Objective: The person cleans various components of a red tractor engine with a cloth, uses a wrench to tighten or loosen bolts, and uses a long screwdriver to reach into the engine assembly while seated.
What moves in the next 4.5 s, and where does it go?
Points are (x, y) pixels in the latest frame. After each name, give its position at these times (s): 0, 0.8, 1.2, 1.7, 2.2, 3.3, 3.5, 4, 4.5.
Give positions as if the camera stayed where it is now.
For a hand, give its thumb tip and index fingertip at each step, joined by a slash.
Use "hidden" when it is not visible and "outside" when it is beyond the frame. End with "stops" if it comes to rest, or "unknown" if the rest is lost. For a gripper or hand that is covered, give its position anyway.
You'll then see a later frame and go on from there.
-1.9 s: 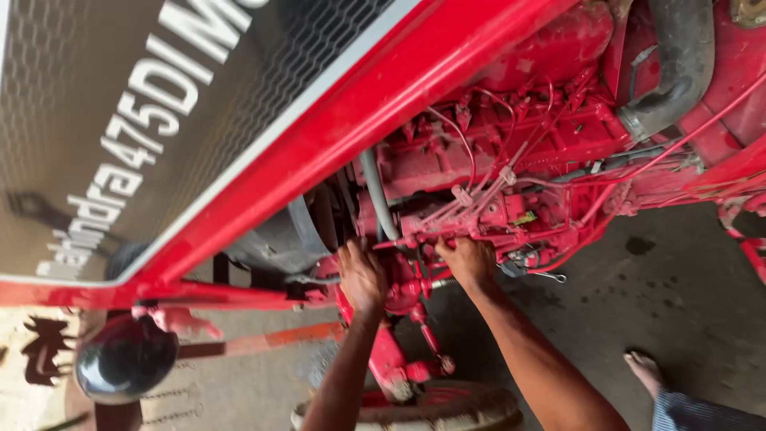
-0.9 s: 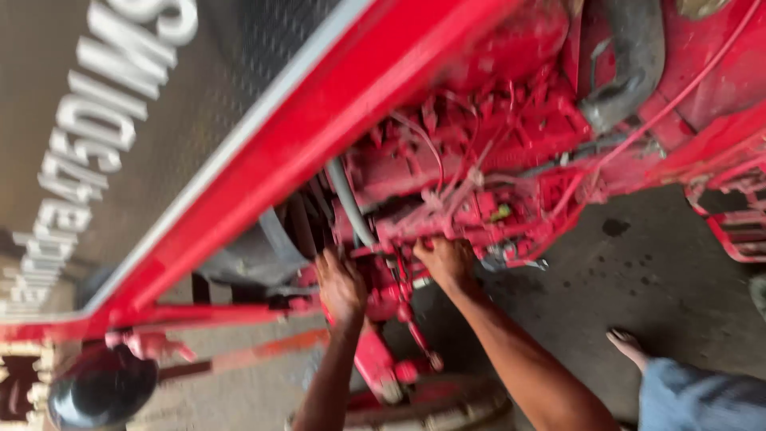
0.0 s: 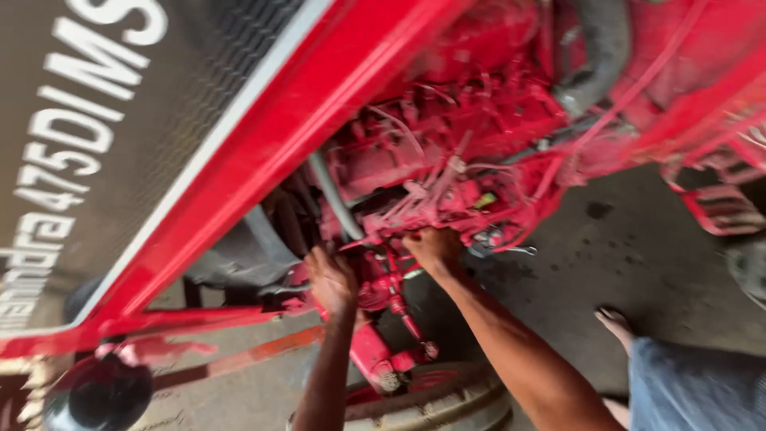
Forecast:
left hand: (336, 252)/(330, 246) (340, 251)/(334, 249) (341, 252)/(336, 250) (343, 260)/(335, 251) (346, 263)/(336, 253) (392, 301)/(386, 272) (335, 298)/(334, 299) (287, 310)/(287, 304) (311, 289)/(306, 272)
right hand: (409, 236)/(423, 241) (414, 236)/(431, 240) (416, 240)/(431, 243) (415, 241)/(432, 240) (414, 245)/(432, 245) (415, 245)/(432, 249) (417, 241)/(431, 242) (410, 233)/(428, 242) (421, 237)/(440, 244)

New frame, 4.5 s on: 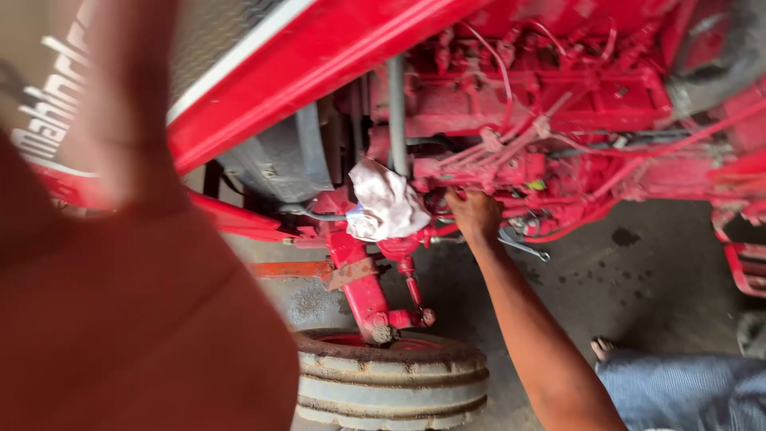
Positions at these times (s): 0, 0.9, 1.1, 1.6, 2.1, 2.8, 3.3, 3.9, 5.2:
white cloth rag: (387, 202) (382, 195) (381, 192) (387, 212) (391, 209) (392, 205) (392, 201) (393, 190) (401, 198)
left hand: (357, 188)/(354, 169) (409, 215)/(398, 195) (406, 212)/(394, 192) (401, 227)/(395, 205) (397, 216)/(392, 196) (401, 218)/(396, 198) (398, 215)/(392, 196) (396, 199)/(390, 184) (402, 212)/(398, 193)
right hand: (450, 190)/(466, 202) (442, 189)/(455, 188) (443, 190)/(457, 201) (440, 199)/(455, 206) (440, 196)/(454, 204) (445, 191)/(458, 193) (441, 193)/(457, 193) (444, 185)/(453, 196) (452, 187)/(463, 194)

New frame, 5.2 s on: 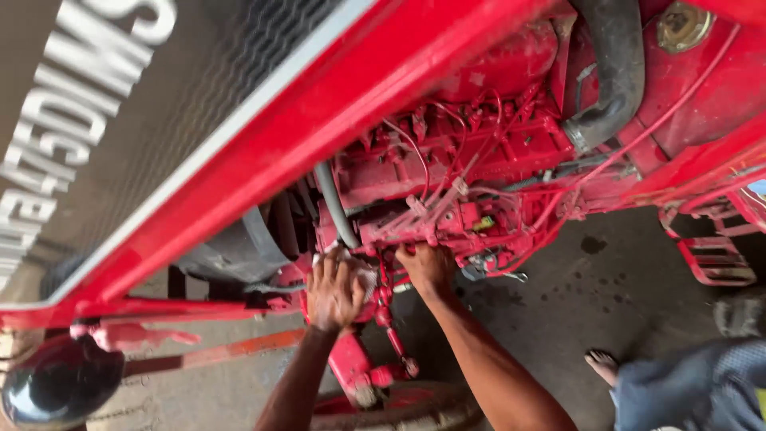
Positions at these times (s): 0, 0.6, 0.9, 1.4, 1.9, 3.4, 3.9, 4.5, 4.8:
white cloth rag: (353, 268) (349, 264) (350, 273) (349, 266) (329, 258) (427, 363) (477, 327) (545, 376) (550, 361)
left hand: (357, 280)/(351, 263) (354, 272)/(346, 257) (355, 281)/(348, 265) (351, 274)/(342, 257) (333, 258)/(328, 255) (404, 338)/(398, 322) (488, 355)/(470, 324) (530, 347)/(522, 333) (567, 287)/(547, 271)
right hand: (403, 244)/(416, 247) (398, 242)/(411, 245) (398, 249)/(413, 252) (388, 246)/(406, 245) (409, 341)/(410, 343) (426, 359)/(417, 339) (450, 301)/(431, 286) (521, 285)/(479, 271) (537, 287)/(511, 286)

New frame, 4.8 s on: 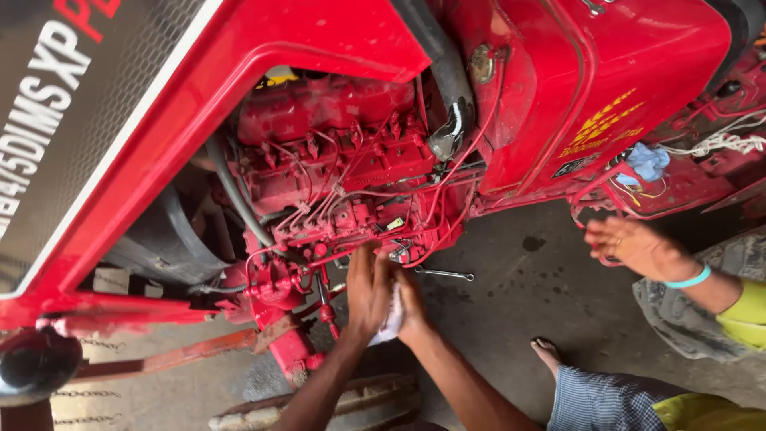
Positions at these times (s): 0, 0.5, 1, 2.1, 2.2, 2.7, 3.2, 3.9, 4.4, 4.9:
white cloth rag: (390, 316) (415, 308) (405, 309) (401, 309) (401, 311) (400, 309) (403, 310) (419, 329) (373, 303) (330, 352)
left hand: (381, 255)/(376, 246) (459, 59)/(461, 70) (475, 65)/(480, 62) (479, 65)/(477, 71) (478, 65)/(482, 58) (482, 63)/(474, 66) (479, 77)/(483, 64) (394, 272)/(379, 253) (355, 335)/(373, 333) (308, 355)/(324, 337)
right hand: (396, 263)/(378, 264) (418, 265)/(406, 264) (406, 266)/(394, 267) (402, 267)/(388, 269) (403, 268)/(388, 270) (403, 266)/(389, 270) (404, 268)/(391, 271) (399, 270)/(380, 254) (359, 270)/(352, 262) (320, 292)/(315, 283)

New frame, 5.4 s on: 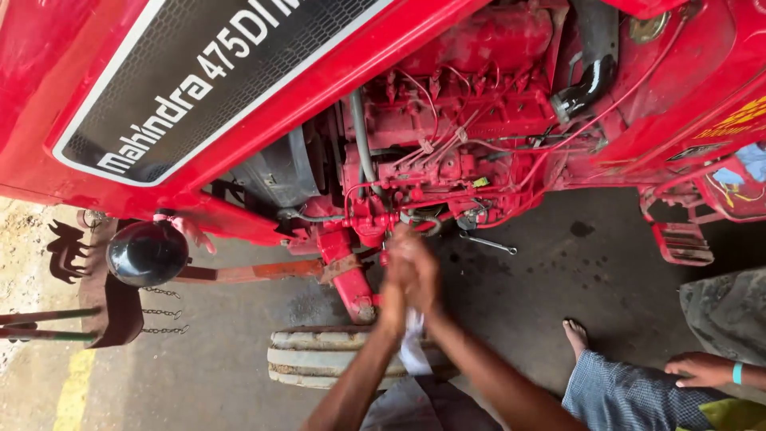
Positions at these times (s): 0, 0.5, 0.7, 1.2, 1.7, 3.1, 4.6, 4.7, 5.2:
white cloth rag: (413, 335) (380, 352) (411, 309) (398, 316) (511, 164) (428, 279) (369, 330) (351, 328) (351, 328)
long silver double ring wrench: outside outside outside outside outside (706, 201) (391, 218) (385, 217) (348, 171)
left hand: (395, 255)/(407, 250) (373, 196)/(368, 180) (403, 244)/(404, 215) (462, 177)/(469, 166) (518, 143)/(516, 135) (431, 247)/(431, 238) (356, 292)/(352, 284) (342, 255)/(346, 250) (343, 200)/(350, 195)
right hand: (403, 258)/(399, 249) (375, 289)/(362, 263) (404, 247)/(393, 229) (440, 249)/(419, 233) (588, 201)/(553, 198) (668, 214)/(672, 190) (401, 232)/(394, 229) (399, 229)/(388, 220) (347, 162)/(348, 167)

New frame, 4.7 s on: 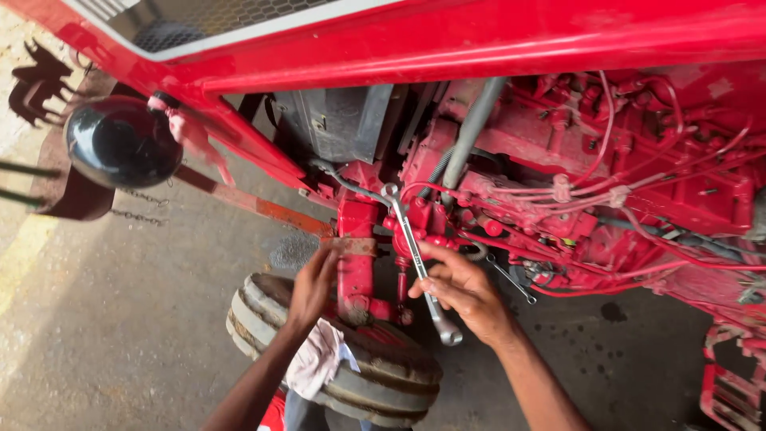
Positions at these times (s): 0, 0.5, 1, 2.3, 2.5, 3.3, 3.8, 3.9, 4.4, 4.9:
long silver double ring wrench: (419, 263) (385, 153) (378, 142) (363, 135) (362, 134) (373, 135) (385, 124) (386, 124) (385, 124) (390, 130)
left hand: (333, 258)/(341, 250) (369, 189)/(381, 187) (379, 190)/(379, 190) (374, 177)/(393, 179) (374, 179)/(395, 181) (383, 176)/(391, 173) (400, 169)/(392, 147) (401, 170)/(394, 148) (397, 169)/(398, 150) (391, 171)/(401, 159)
right hand: (428, 285)/(417, 260) (403, 150)/(400, 157) (391, 133)/(397, 135) (349, 131)/(363, 136) (348, 129)/(360, 136) (413, 118)/(415, 117) (423, 73)/(426, 75) (424, 69)/(427, 73) (406, 76)/(409, 78) (417, 82)/(416, 74)

